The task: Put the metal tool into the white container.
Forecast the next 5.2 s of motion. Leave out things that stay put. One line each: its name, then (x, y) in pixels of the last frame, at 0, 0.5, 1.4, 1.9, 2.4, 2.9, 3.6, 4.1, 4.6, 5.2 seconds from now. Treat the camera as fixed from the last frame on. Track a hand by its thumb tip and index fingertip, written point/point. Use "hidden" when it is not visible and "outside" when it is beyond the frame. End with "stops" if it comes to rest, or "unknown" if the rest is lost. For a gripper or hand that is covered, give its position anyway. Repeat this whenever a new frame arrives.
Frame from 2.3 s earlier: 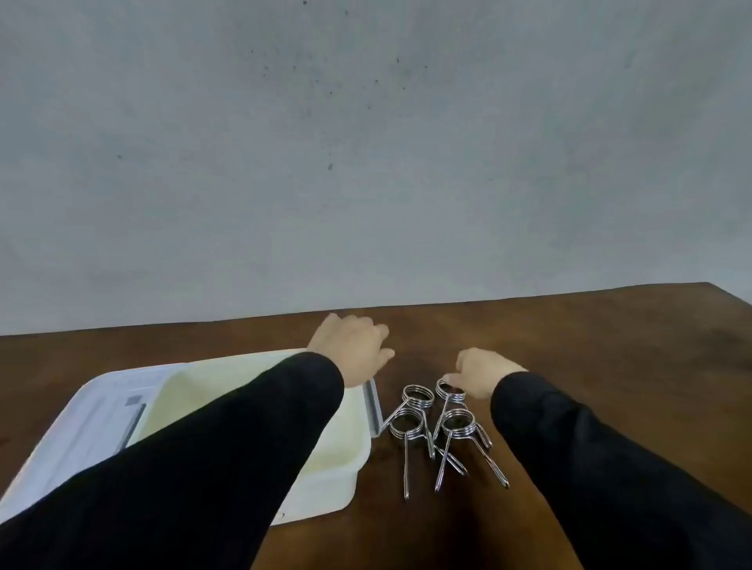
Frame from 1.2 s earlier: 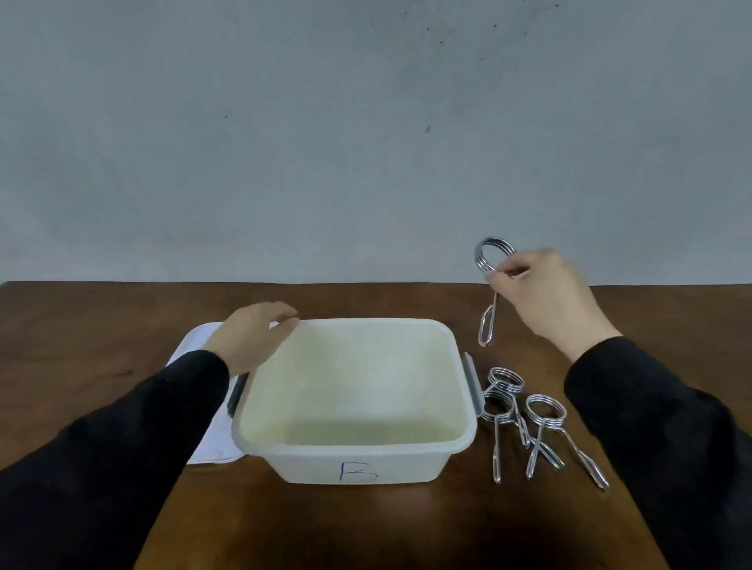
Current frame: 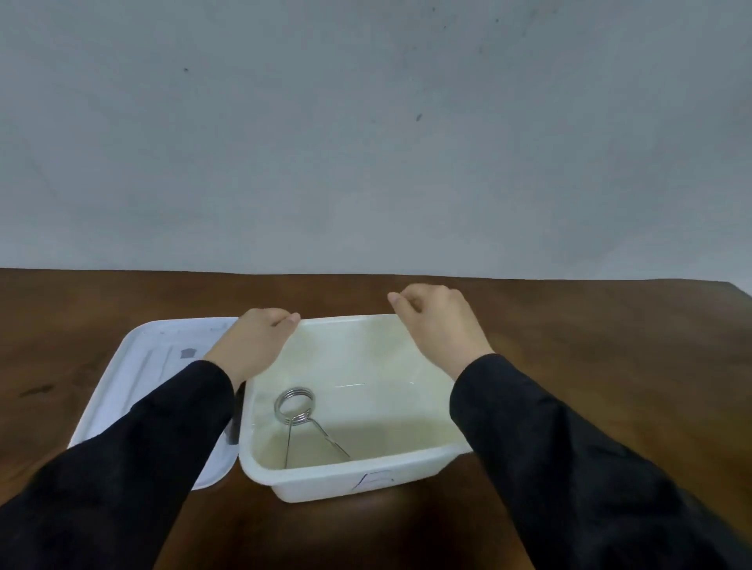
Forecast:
metal spring clamp: hidden (521, 414) (376, 347) (293, 408) (298, 411) stops
metal spring clamp: (491, 380) (491, 380) (491, 380) (491, 380) (491, 380) (491, 380) (476, 365) (506, 265) (386, 388) (391, 408)
left hand: (295, 312)/(292, 336) (298, 313)/(281, 338) (290, 314)/(299, 323) (284, 314)/(296, 318) (285, 313)/(296, 323) (301, 314)/(295, 338) (301, 315)/(295, 339) (300, 314)/(284, 340) (298, 312)/(285, 338) (299, 312)/(276, 341)
right hand: (395, 293)/(405, 319) (503, 391)/(518, 385) (340, 345)/(355, 339) (281, 405)/(289, 393) (283, 407)/(294, 385) (460, 296)/(461, 308) (478, 365)/(486, 372) (489, 252)/(502, 246) (377, 386)/(393, 383) (487, 302)/(490, 323)

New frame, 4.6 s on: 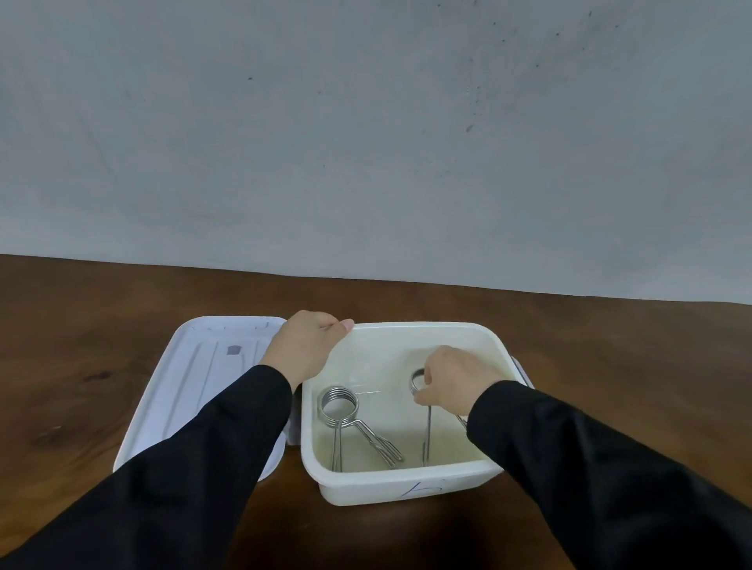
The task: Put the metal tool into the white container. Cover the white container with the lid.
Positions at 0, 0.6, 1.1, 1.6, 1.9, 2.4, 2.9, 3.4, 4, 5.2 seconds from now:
metal spring clamp: (427, 397) (429, 417) (429, 417) (429, 417) (429, 417) (429, 417) (429, 417) hidden hidden hidden
metal spring clamp: (563, 449) (563, 449) (541, 440) (576, 312) (443, 396) (423, 407) (427, 411) hidden hidden hidden
white plastic lid with gray handle: (209, 388) (209, 388) (209, 388) (209, 388) (209, 388) (209, 388) (209, 388) (216, 399) (232, 318) (419, 390)
left hand: (347, 316)/(332, 341) (349, 316)/(324, 343) (350, 318)/(326, 343) (350, 319)/(333, 344) (350, 318)/(333, 344) (349, 316)/(336, 341) (349, 316)/(331, 348) (265, 470)/(258, 465) (174, 387)/(178, 360) (328, 356)/(339, 359)
right hand: (422, 395)/(438, 393) (538, 317)/(540, 339) (526, 413)/(521, 407) (510, 305)/(522, 294) (425, 394)/(438, 378) (415, 408)/(431, 394) (411, 388)/(433, 384) (360, 398)/(370, 406) (369, 387)/(366, 389) (510, 367)/(509, 379)

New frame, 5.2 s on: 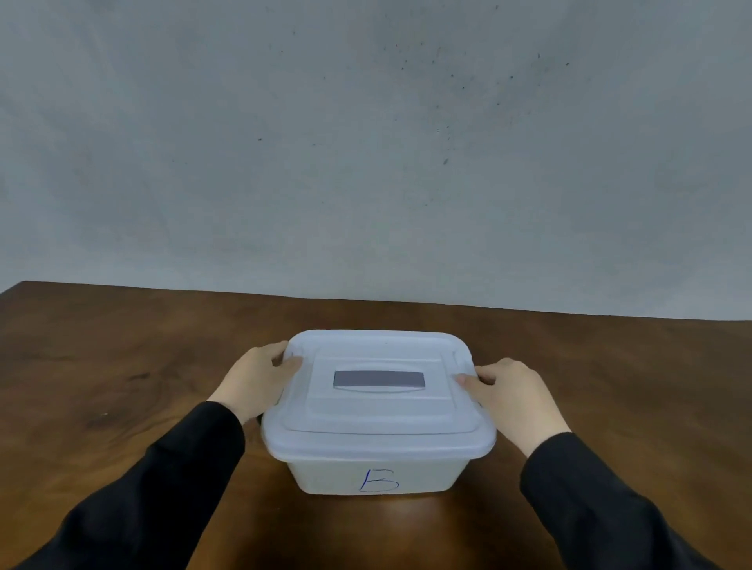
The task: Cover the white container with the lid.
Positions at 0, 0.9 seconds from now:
left hand: (298, 356)/(310, 360) (303, 386)/(298, 369)
right hand: (464, 372)/(470, 385) (452, 392)/(462, 371)

